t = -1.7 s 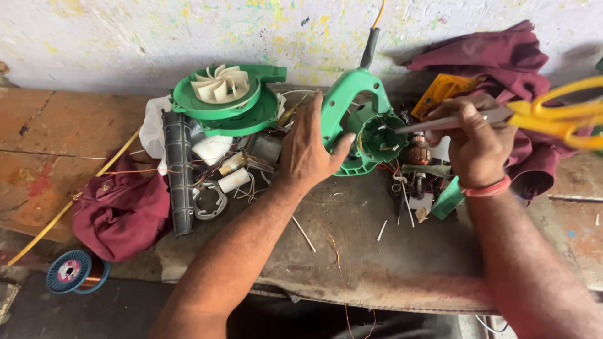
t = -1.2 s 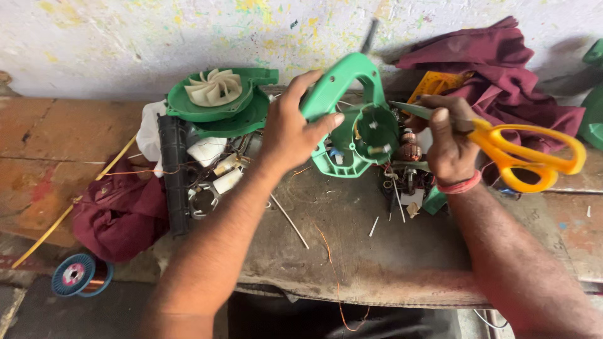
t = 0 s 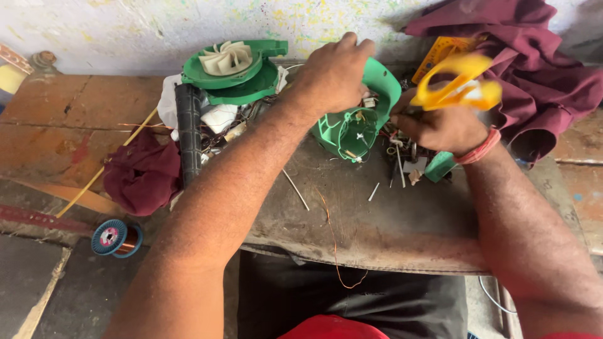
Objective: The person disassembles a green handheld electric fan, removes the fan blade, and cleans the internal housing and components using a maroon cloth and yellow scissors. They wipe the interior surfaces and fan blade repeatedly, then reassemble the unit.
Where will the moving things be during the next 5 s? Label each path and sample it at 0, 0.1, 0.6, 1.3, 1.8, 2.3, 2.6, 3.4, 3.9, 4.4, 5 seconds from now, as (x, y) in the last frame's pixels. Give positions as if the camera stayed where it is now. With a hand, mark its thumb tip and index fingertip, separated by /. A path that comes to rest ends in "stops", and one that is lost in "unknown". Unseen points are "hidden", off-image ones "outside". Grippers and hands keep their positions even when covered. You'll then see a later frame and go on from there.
green plastic fan housing with handle: (356, 115) (355, 114) (349, 117) (346, 112) (350, 111) (344, 108) (349, 111) (352, 113) (350, 112) (355, 114) (347, 107)
yellow-handled scissors: (438, 94) (469, 83) (388, 120) (402, 103) (405, 93) (404, 91) (530, 66) (403, 127) (391, 148) (425, 130) (432, 135)
left hand: (359, 89)/(366, 51) (350, 91)/(359, 53) (347, 84)/(361, 51) (356, 90)/(353, 51) (358, 91)/(356, 48) (348, 89)/(345, 47) (355, 92)/(352, 50) (359, 92)/(359, 50) (360, 91)/(361, 48) (359, 91)/(361, 54) (352, 89)/(349, 52)
right hand: (396, 121)/(396, 116) (406, 117)/(401, 117) (382, 149)/(355, 129) (401, 134)/(379, 125) (391, 123)/(383, 131) (404, 131)/(393, 143) (470, 81)/(444, 93) (373, 139)/(365, 133) (362, 149)/(355, 141) (392, 148)/(387, 142) (394, 145)/(391, 144)

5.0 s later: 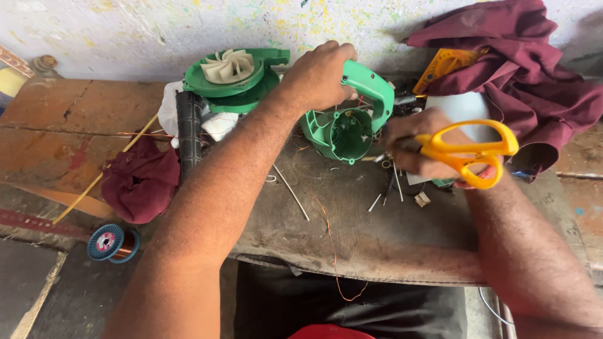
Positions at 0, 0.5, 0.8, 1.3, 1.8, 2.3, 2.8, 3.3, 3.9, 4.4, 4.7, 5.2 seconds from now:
green plastic fan housing with handle: (349, 116) (348, 115) (352, 115) (366, 127) (370, 126) (370, 127) (372, 128) (374, 128) (371, 129) (380, 120) (385, 125) (383, 128)
yellow-handled scissors: (438, 148) (454, 145) outside (544, 104) outside (572, 149) (571, 179) (570, 211) stops
large maroon cloth with white lettering: (521, 75) (521, 75) (521, 75) (521, 75) (521, 75) (521, 75) (497, 121) (552, 111) hidden (433, 187) (445, 166) (447, 171)
left hand: (354, 98)/(352, 62) (354, 97)/(351, 62) (357, 98)/(355, 58) (363, 103)/(375, 60) (369, 103)/(376, 52) (369, 100)/(388, 51) (372, 104)/(383, 56) (376, 107)/(385, 60) (365, 101)/(380, 64) (378, 107)/(385, 68) (380, 106)/(398, 71) (385, 110)/(397, 77)
right hand: (395, 155)/(392, 154) (403, 158)/(401, 151) (553, 75)/(508, 97) (530, 105)/(540, 67) outside (580, 128)/(590, 124) (550, 131)/(569, 139) outside (551, 135)/(557, 121) (363, 182)/(353, 164) (356, 183)/(355, 157) (357, 183)/(359, 160)

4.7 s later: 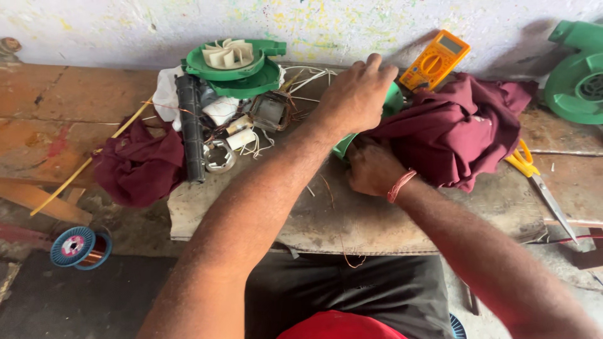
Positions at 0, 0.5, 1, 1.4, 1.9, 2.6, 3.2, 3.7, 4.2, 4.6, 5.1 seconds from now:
green plastic fan housing with handle: (379, 115) (377, 118) (375, 117) (373, 118) (371, 114) (370, 114) (371, 109) (371, 109) (372, 108) (368, 111) (367, 110)
left hand: (374, 98)/(391, 66) (379, 102)/(389, 72) (377, 98)/(389, 71) (371, 96)/(386, 71) (369, 97)/(383, 69) (369, 95)/(384, 68) (369, 91)/(385, 64) (375, 91)/(387, 64) (374, 94)/(385, 64) (371, 94)/(382, 67) (371, 100)/(378, 68)
right hand: (351, 171)/(349, 147) (352, 171)/(352, 150) (353, 171)/(353, 147) (363, 185)/(355, 151) (359, 172)/(350, 141) (366, 153)/(353, 147) (363, 171)/(357, 144) (356, 168)/(352, 145) (357, 162)/(352, 137) (355, 171)/(348, 144) (356, 169)/(356, 134)

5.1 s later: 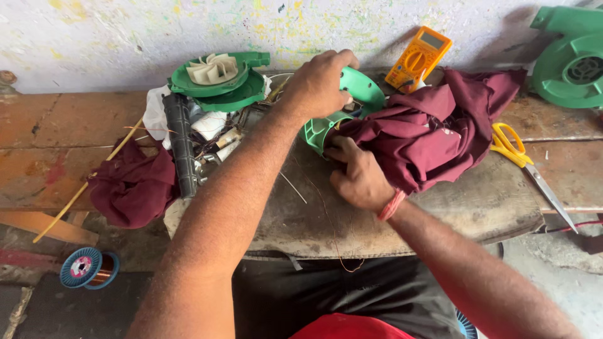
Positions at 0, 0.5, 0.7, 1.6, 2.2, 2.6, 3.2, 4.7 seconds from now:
green plastic fan housing with handle: (346, 110) (344, 112) (341, 114) (337, 112) (339, 113) (348, 114) (347, 117) (309, 123)
left hand: (348, 100)/(353, 67) (347, 97)/(350, 66) (346, 95)/(346, 65) (339, 95)/(336, 66) (341, 96)/(338, 67) (349, 98)/(350, 68) (347, 101)/(349, 72) (302, 124)/(283, 80)
right hand: (340, 171)/(337, 136) (343, 165)/(329, 153) (359, 144)/(350, 139) (334, 173)/(328, 144) (325, 171)/(330, 154) (335, 167)/(334, 157) (347, 167)/(334, 136) (390, 160)/(392, 164)

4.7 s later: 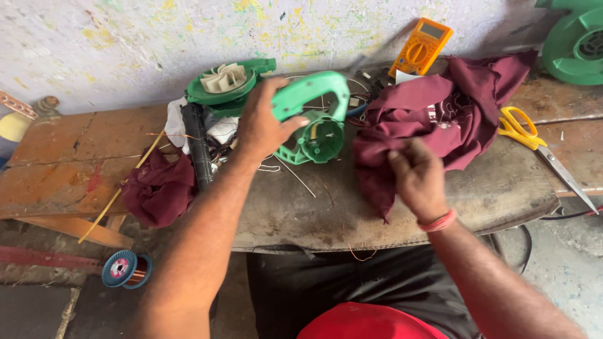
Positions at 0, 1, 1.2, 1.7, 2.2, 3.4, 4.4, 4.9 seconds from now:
green plastic fan housing with handle: (312, 120) (308, 126) (310, 123) (311, 121) (306, 122) (309, 117) (305, 117) (289, 118)
large maroon cloth with white lettering: (435, 122) (430, 127) (432, 120) (430, 122) (426, 123) (423, 126) (424, 134) (412, 136)
left hand: (306, 121)/(285, 81) (296, 139)/(280, 121) (301, 141)/(287, 130) (302, 145)/(296, 136) (299, 143)/(291, 143) (300, 140)/(293, 139) (295, 134)/(290, 124) (277, 138)/(251, 120)
right hand: (393, 151)/(395, 155) (420, 139)/(409, 145) (358, 151)/(362, 154) (314, 154)/(310, 136) (331, 149)/(319, 123) (321, 139)/(313, 129) (361, 156)/(350, 138) (313, 156)/(306, 127)

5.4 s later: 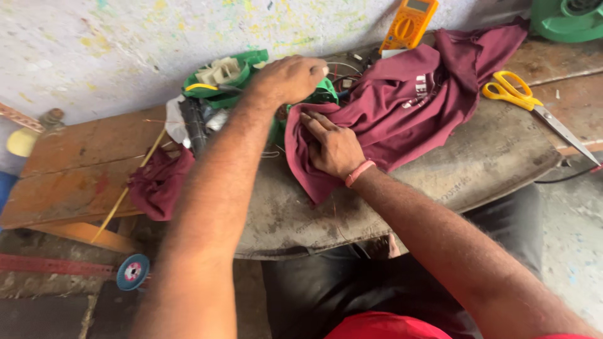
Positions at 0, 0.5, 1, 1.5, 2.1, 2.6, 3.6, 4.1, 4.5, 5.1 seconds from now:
green plastic fan housing with handle: (303, 102) (301, 106) (303, 111) (307, 110) (306, 111) (305, 112) (308, 109) (308, 110) (306, 117) (305, 114)
left hand: (325, 69)/(324, 69) (322, 70)/(324, 68) (322, 69)/(322, 68) (329, 73)/(326, 72) (328, 74)/(318, 76) (329, 77)/(321, 78) (330, 73)/(318, 77) stops
right hand: (316, 141)/(304, 112) (306, 125)/(303, 113) (348, 117)/(340, 107) (306, 144)/(306, 119) (307, 147)/(302, 122) (306, 143)/(309, 128) (299, 144)/(306, 131) (307, 133)/(304, 134) (344, 130)/(336, 131) (321, 138)/(308, 112)

